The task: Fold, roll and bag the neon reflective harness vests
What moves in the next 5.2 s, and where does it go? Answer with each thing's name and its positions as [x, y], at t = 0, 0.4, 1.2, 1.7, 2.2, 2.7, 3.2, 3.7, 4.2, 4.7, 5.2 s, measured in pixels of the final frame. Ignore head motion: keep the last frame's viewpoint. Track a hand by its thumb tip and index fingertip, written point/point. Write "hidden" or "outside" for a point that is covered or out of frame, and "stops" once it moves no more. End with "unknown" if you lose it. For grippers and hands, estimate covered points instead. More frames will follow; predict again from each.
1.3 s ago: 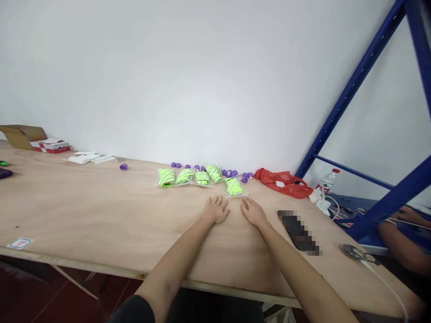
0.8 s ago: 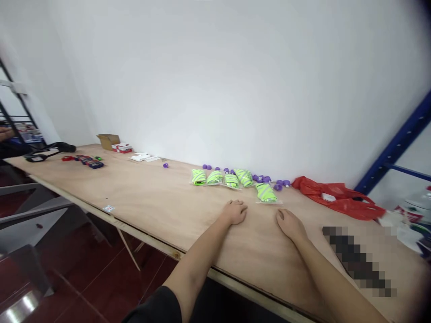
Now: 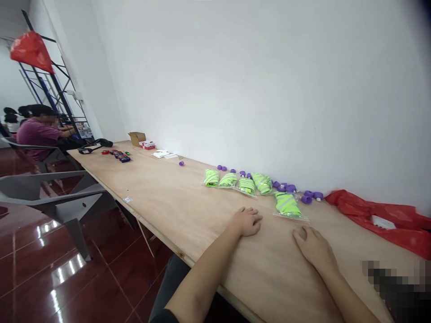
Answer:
left hand: [260, 225]/[262, 220] [260, 225]/[262, 222] [259, 211]/[260, 206] [255, 208]/[261, 210] [254, 207]/[260, 209] [255, 208]/[260, 210] [259, 211]/[264, 212] [258, 210]/[262, 213] [258, 211]/[262, 213] [262, 215]/[262, 211] [258, 209]/[261, 212]

